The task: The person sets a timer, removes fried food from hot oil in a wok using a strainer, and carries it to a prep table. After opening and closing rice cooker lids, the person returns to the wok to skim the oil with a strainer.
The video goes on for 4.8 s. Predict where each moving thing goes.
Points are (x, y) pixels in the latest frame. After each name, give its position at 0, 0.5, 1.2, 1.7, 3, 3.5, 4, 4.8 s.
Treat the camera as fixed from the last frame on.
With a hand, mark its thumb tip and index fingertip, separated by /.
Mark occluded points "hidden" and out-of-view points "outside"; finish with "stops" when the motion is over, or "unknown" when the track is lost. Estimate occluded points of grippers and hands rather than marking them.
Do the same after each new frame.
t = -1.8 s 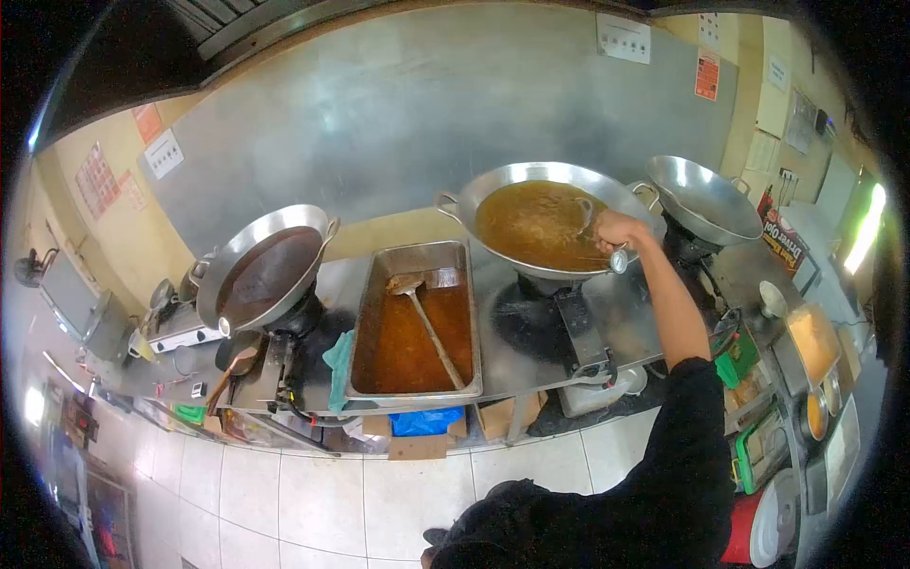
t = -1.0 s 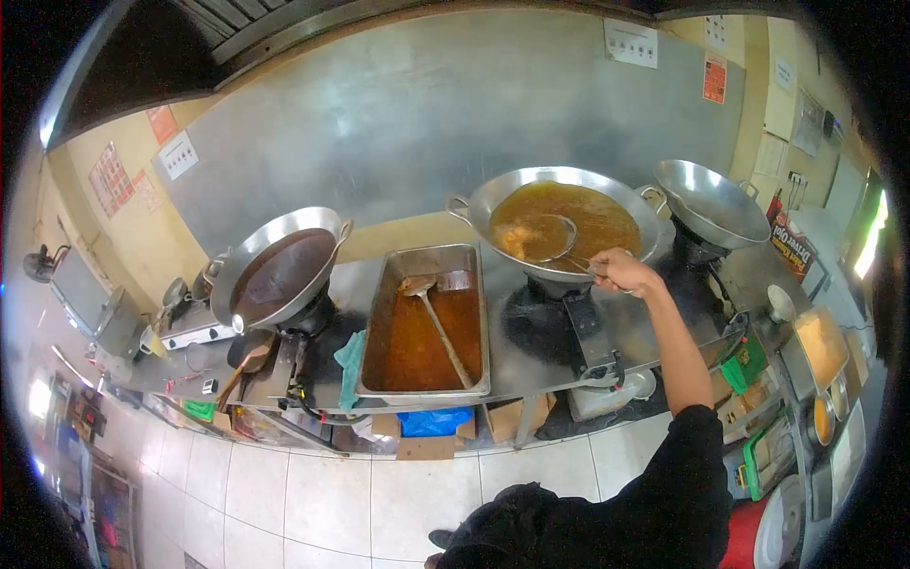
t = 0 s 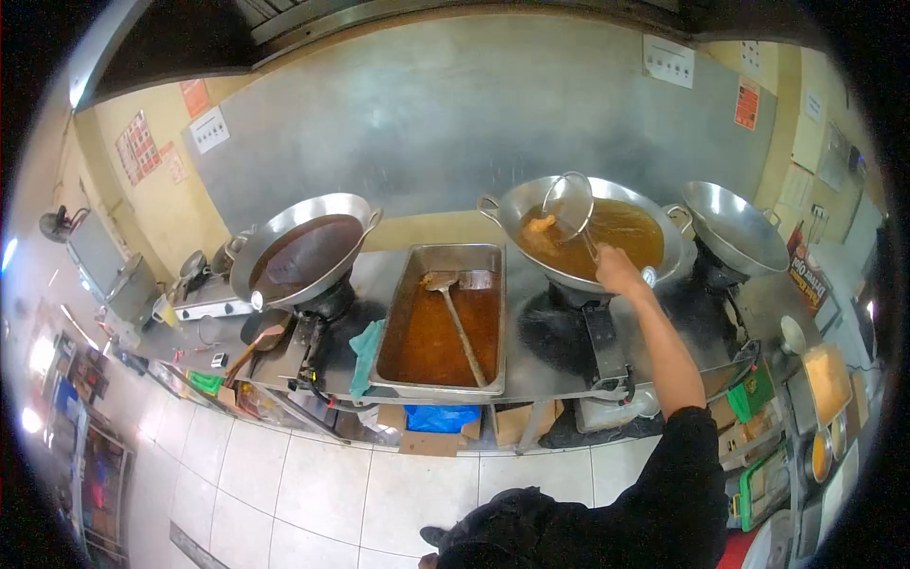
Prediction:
metal mesh strainer: (572, 213) (618, 213) (615, 243) (580, 224) (571, 194) (462, 228) (448, 247) (455, 287)
left hand: (446, 550)/(445, 548) (443, 548)/(443, 548) (445, 542)/(444, 543) (443, 545)/(443, 546) (445, 549)/(447, 553) (442, 553)/(443, 554) outside (438, 559)/(440, 562)
right hand: (603, 265)/(602, 257) (646, 258)/(642, 250) (636, 250)/(633, 252) (605, 233)/(603, 235) (603, 253)/(601, 242) (555, 301)/(535, 274) (520, 315)/(500, 294) (497, 341)/(494, 324)

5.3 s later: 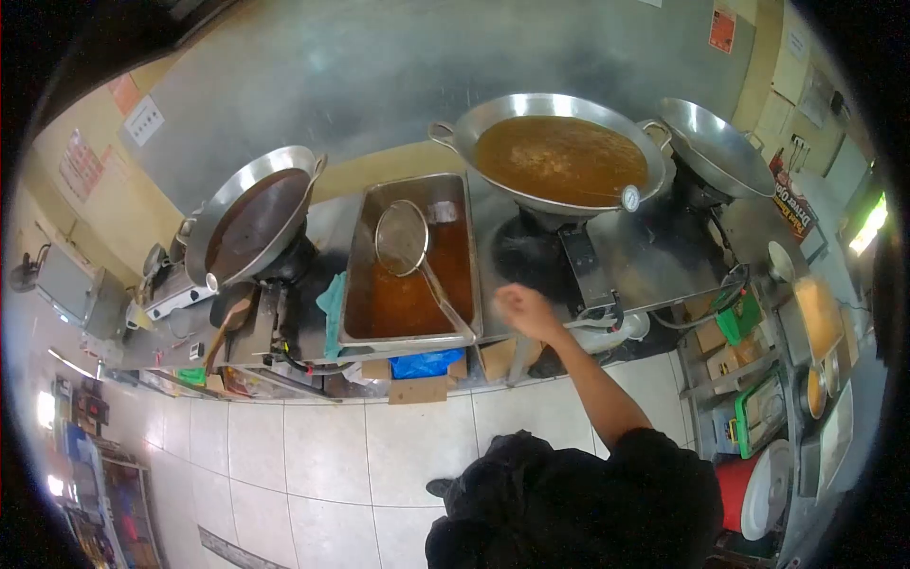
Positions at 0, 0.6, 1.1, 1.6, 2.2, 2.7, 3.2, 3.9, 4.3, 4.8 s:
left hand: (448, 512)/(447, 515) (442, 502)/(440, 501) (447, 508)/(446, 506) (453, 514)/(453, 514) (444, 505)/(444, 505) (423, 533)/(424, 532) outside (337, 567)/(340, 568) (266, 543)/(271, 543) (231, 524)/(236, 525)
right hand: (501, 303)/(505, 293) (602, 310)/(595, 320) (600, 311)/(597, 314) (599, 306)/(597, 314) (588, 326)/(579, 339) (491, 441)/(497, 437) (369, 489)/(374, 484) (300, 470)/(305, 466) (242, 460)/(247, 457) (254, 453)/(259, 450)

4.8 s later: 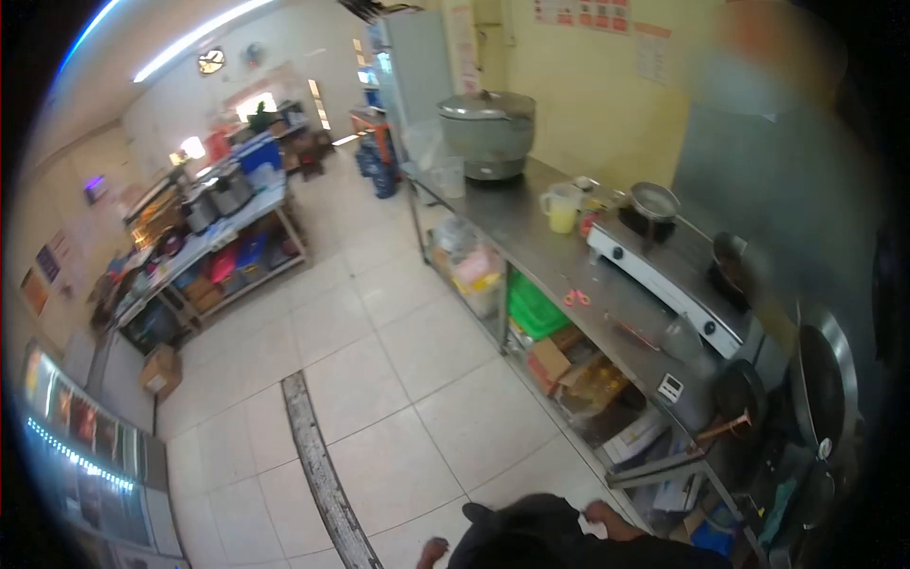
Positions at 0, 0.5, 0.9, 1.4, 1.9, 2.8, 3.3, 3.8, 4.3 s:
left hand: (449, 542)/(449, 543) (421, 462)/(420, 461) (431, 416)/(431, 419) (424, 361)/(425, 366) (370, 279)/(370, 283) (377, 309)/(378, 311) (399, 255)/(398, 259) (399, 263)/(399, 268) (402, 265)/(401, 270)
right hand: (584, 518)/(584, 514) (518, 430)/(523, 432) (538, 355)/(542, 360) (519, 357)/(522, 358) (444, 242)/(448, 246) (439, 98)/(441, 98) (481, 93)/(489, 89) (488, 89)/(494, 91) (491, 79)/(496, 81)

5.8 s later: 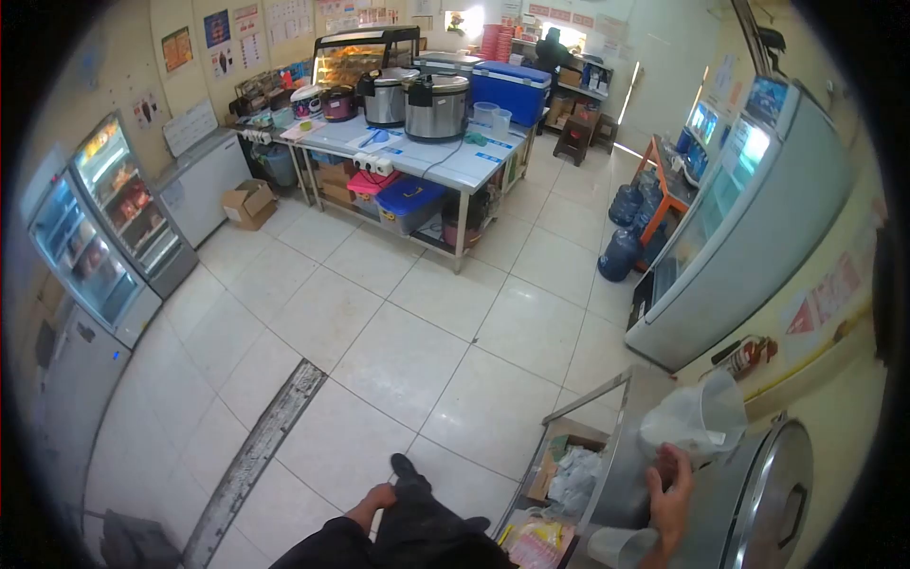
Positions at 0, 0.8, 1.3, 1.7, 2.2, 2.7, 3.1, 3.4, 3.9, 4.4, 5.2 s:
hinged steel rice cooker lid with black latch: (391, 75) (391, 75) (391, 75) (391, 75) (391, 75) (387, 73) (385, 70) (390, 57) (384, 66) (384, 67) (376, 65)
hinged steel rice cooker lid with black latch: (438, 84) (438, 84) (438, 84) (438, 84) (438, 84) (438, 84) (441, 93) (444, 97) (451, 104) (460, 91) (477, 117)
left hand: (397, 498)/(394, 497) (319, 412)/(320, 413) (321, 311)/(319, 316) (308, 250)/(306, 255) (313, 142)/(313, 144) (361, 70)/(363, 65) (364, 63)/(370, 60) (373, 38)/(379, 37) (363, 66)/(369, 62) (362, 72)/(370, 68) (349, 90)/(351, 87)
right hand: (645, 472)/(654, 455) (384, 307)/(387, 308) (426, 278)/(432, 282) (381, 195)/(383, 197) (399, 88)/(404, 86) (415, 73)/(422, 76) (421, 73)/(424, 78) (421, 72)/(422, 77) (424, 66)/(423, 75) (426, 42)/(426, 47) (400, 83)/(407, 81)

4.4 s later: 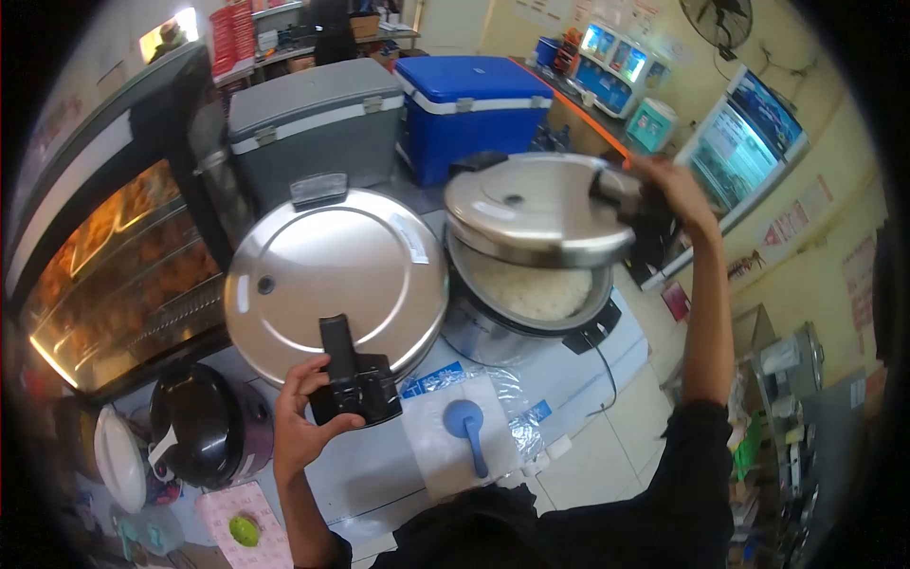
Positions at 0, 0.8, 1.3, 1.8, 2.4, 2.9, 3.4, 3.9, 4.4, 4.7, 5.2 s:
hinged steel rice cooker lid with black latch: (336, 284) (325, 322) hidden hidden hidden hidden hidden hidden hidden hidden hidden
hinged steel rice cooker lid with black latch: (539, 206) (528, 222) (528, 222) hidden hidden hidden hidden hidden hidden hidden hidden
left hand: (366, 421)/(323, 359) (398, 494)/(378, 481) outside outside outside outside outside outside outside outside outside
right hand: (639, 162)/(651, 194) (603, 351)/(629, 335) (515, 567)/(502, 566) (496, 561)/(497, 556) outside outside outside outside unknown

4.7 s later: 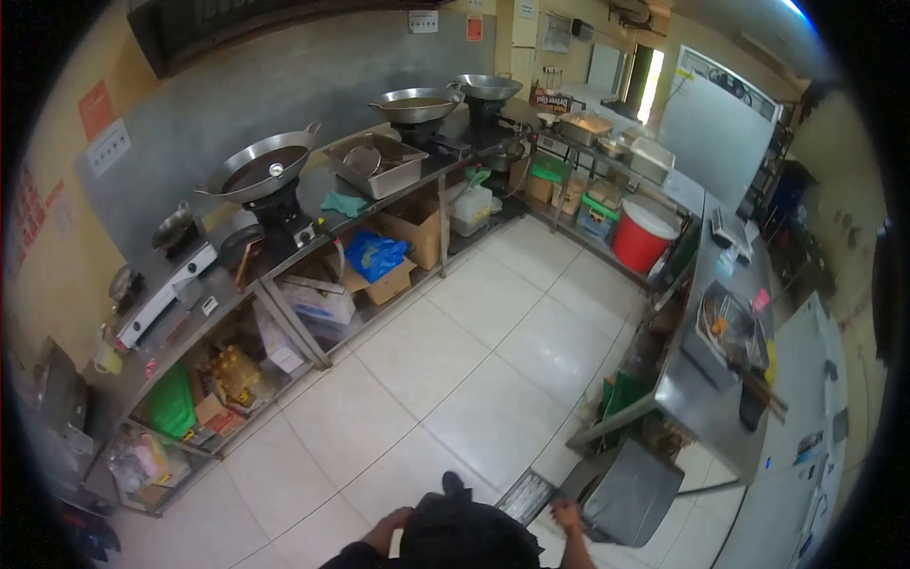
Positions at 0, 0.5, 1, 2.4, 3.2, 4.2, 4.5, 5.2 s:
metal mesh strainer: (365, 161) (365, 161) (365, 161) (364, 164) (354, 140) (430, 87) (430, 102) (408, 106)
left hand: (418, 522)/(417, 519) (436, 386)/(433, 388) (460, 332)/(458, 332) (456, 287)/(453, 290) (442, 258)/(439, 261) (450, 258)/(449, 262) (446, 252)/(445, 256) (451, 253)/(453, 258)
right hand: (556, 503)/(554, 507) (536, 456)/(533, 458) (559, 288)/(561, 293) (404, 153)/(404, 151) (415, 128)/(408, 127) (454, 87)/(455, 88) (447, 91)/(450, 92) (440, 89)/(445, 92)

